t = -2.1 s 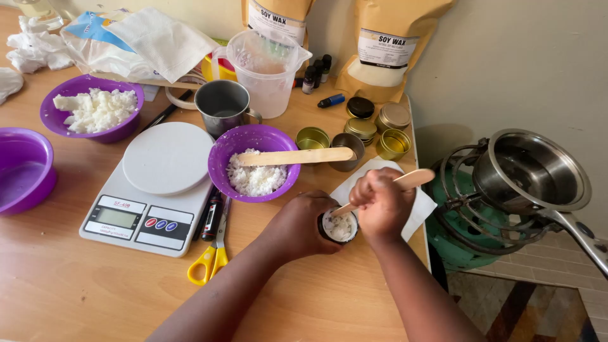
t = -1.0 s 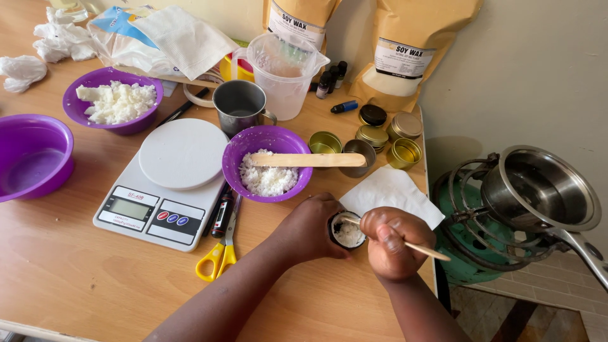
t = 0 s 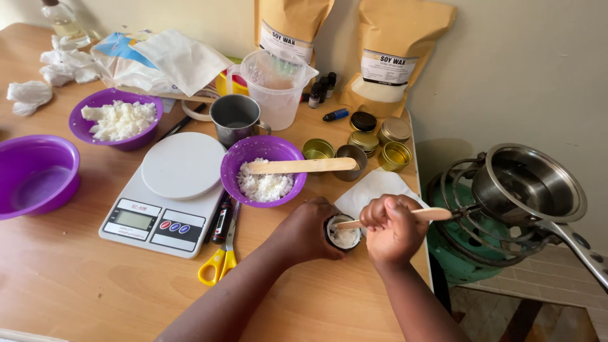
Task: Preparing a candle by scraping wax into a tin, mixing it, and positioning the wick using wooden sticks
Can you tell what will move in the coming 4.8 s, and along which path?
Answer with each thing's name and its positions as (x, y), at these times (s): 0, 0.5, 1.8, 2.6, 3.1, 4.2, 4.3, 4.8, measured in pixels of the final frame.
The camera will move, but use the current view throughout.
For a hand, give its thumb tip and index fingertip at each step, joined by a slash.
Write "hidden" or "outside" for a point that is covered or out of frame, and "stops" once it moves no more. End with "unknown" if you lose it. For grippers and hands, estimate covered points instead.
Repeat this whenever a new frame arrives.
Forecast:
flat wooden stick: (394, 219) (371, 247) (395, 225) (379, 222) (391, 218) (399, 225) (398, 227) (366, 251)
left hand: (340, 260)/(339, 220) (342, 252)/(337, 231) (340, 255)/(341, 217) (343, 256)/(340, 220) (342, 258)/(343, 220) (342, 257)/(342, 219) (342, 257)/(342, 217) (343, 250)/(335, 233)
right hand: (383, 203)/(391, 227) (354, 233)/(365, 250) (382, 213)/(391, 237) (360, 213)/(377, 232) (380, 214)/(395, 228) (384, 218)/(400, 235) (383, 218)/(398, 235) (342, 235)/(357, 253)

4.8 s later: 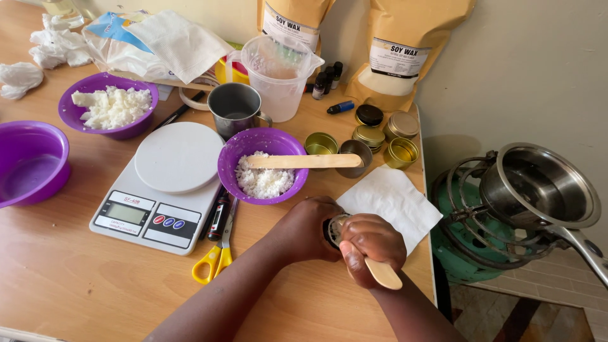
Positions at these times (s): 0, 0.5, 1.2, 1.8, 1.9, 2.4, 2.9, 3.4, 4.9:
flat wooden stick: (369, 258) (371, 237) (397, 228) (375, 257) (370, 255) (397, 232) (365, 219) (407, 231) (386, 241)
left hand: (343, 252)/(335, 234) (339, 254)/(343, 225) (337, 258)/(344, 221) (338, 254)/(336, 236) (338, 253)/(335, 235) (336, 250)/(337, 228) (338, 252)/(337, 224) (334, 258)/(346, 219) (342, 257)/(335, 226)
right hand: (343, 242)/(359, 260) (346, 220)/(363, 242) (388, 216)/(396, 238) (352, 249)/(371, 260) (347, 246)/(364, 257) (387, 221)/(390, 240) (342, 206)/(345, 226) (403, 217)/(402, 240) (367, 234)/(378, 245)

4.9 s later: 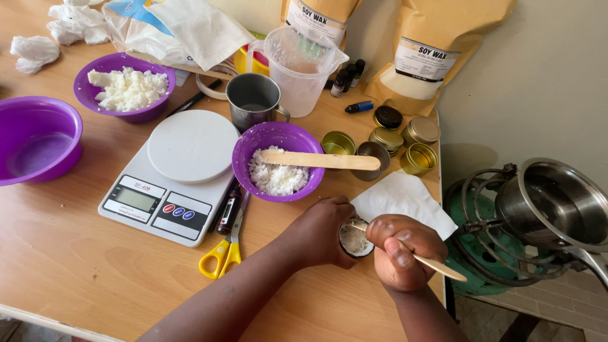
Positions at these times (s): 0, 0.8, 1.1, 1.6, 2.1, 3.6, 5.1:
small black candle tin: (355, 238) (357, 239) (355, 238) (356, 238) (350, 236) (286, 147) (296, 157)
flat wooden stick: (409, 253) (421, 252) (400, 269) (410, 264) (386, 257) (348, 200) (351, 196)
left hand: (354, 262)/(349, 230) (354, 265)/(355, 230) (354, 263)/(349, 231) (352, 264)/(348, 230) (352, 260)/(346, 234) (274, 166)/(301, 133) (273, 170)/(306, 139)
right hand: (390, 244)/(398, 256) (412, 239)/(409, 257) (379, 252)/(390, 273) (391, 252)/(398, 269) (359, 242)/(375, 260) (339, 198)/(340, 192) (348, 192)/(338, 177)

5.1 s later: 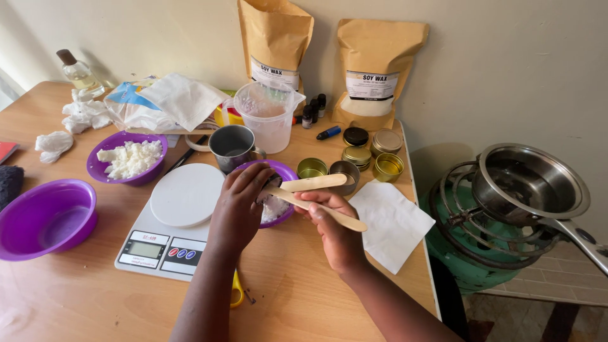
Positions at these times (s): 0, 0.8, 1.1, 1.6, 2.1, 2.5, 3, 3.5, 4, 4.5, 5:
flat wooden stick: (316, 209) (319, 209) (325, 201) (321, 205) (297, 238) (322, 206) (313, 205) (318, 200) (307, 231) (328, 204) (325, 198)
left hand: (252, 200)/(272, 169) (255, 201)/(277, 174) (259, 198)/(279, 173) (255, 204)/(273, 171) (246, 208)/(270, 171) (255, 204)/(274, 174) (250, 199)/(267, 167) (255, 197)/(257, 163) (258, 205)/(274, 171) (254, 203)/(273, 173) (251, 197)/(268, 167)
right hand: (312, 206)/(304, 195) (311, 203)/(303, 201) (330, 189)/(315, 192) (320, 199)/(310, 199) (289, 240)/(283, 238) (320, 195)/(304, 197) (328, 191)/(306, 195) (322, 196)/(311, 189) (297, 237)/(292, 232) (320, 196)/(304, 192) (334, 189)/(318, 190)

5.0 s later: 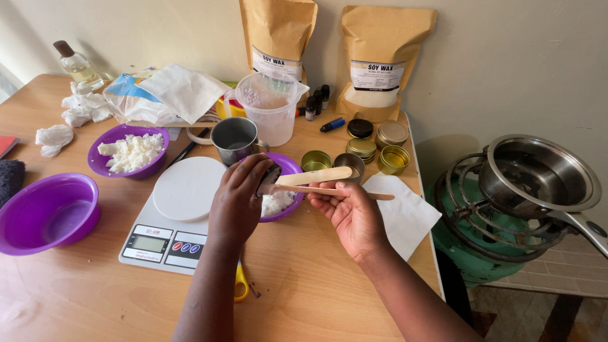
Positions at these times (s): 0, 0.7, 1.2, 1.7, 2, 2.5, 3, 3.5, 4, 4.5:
small black candle tin: (268, 180) (276, 178) (255, 169) (325, 261) (321, 257) stops
flat wooden stick: (331, 192) (329, 202) (331, 194) (329, 186) (327, 186) (297, 196) (215, 170) (203, 182) (195, 191) (193, 192)
flat wooden stick: (308, 177) (308, 177) (308, 177) (308, 177) (308, 177) (308, 177) (300, 181) (297, 196) (306, 192) (331, 200)
left hand: (255, 192)/(271, 161) (261, 184)/(279, 165) (253, 182)/(243, 150) (314, 290)/(333, 244) (315, 287)/(328, 231) (288, 199)/(297, 187) (225, 172)/(224, 168) (207, 171)/(221, 181) (199, 172)/(216, 187) (192, 173)/(210, 182)
right hand: (339, 183)/(323, 184) (324, 202)/(313, 203) (334, 188)/(323, 186) (350, 177)/(328, 179) (338, 184)/(326, 180) (300, 225)/(310, 181) (331, 178)/(341, 165) (308, 198)/(308, 191) (316, 195)/(311, 184) (342, 191)/(336, 192)

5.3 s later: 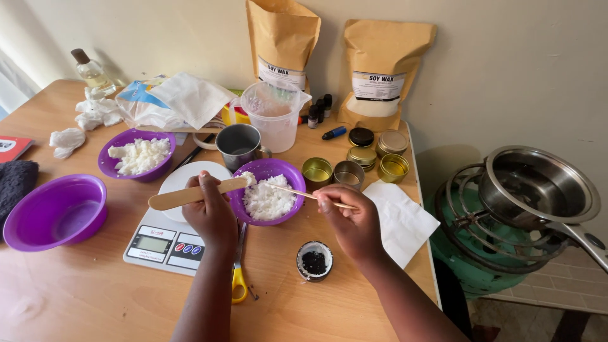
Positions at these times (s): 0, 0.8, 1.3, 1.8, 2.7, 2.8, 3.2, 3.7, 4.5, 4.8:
flat wooden stick: (201, 192) (216, 192) (221, 193) (213, 198) (221, 195) (223, 195) (210, 197) (212, 185) (223, 198) (211, 202)
flat wooden stick: (312, 197) (291, 200) (270, 199) (279, 196) (265, 199) (265, 201) (284, 195) (300, 190) (272, 194) (261, 202)
left hand: (201, 174)/(221, 184) (221, 171)/(236, 184) (224, 174)/(237, 190) (207, 181)/(227, 193) (219, 180)/(235, 199) (219, 179)/(235, 199) (205, 181)/(222, 202) (226, 168)/(232, 171) (203, 179)/(231, 195) (190, 186)/(218, 200)
right hand: (320, 199)/(315, 198) (312, 221)/(300, 206) (306, 245)/(281, 206) (310, 242)/(287, 202) (296, 253)/(278, 209) (294, 256)/(276, 212) (304, 243)/(290, 203) (315, 224)/(306, 189) (300, 249)/(283, 204) (292, 260)/(269, 216)

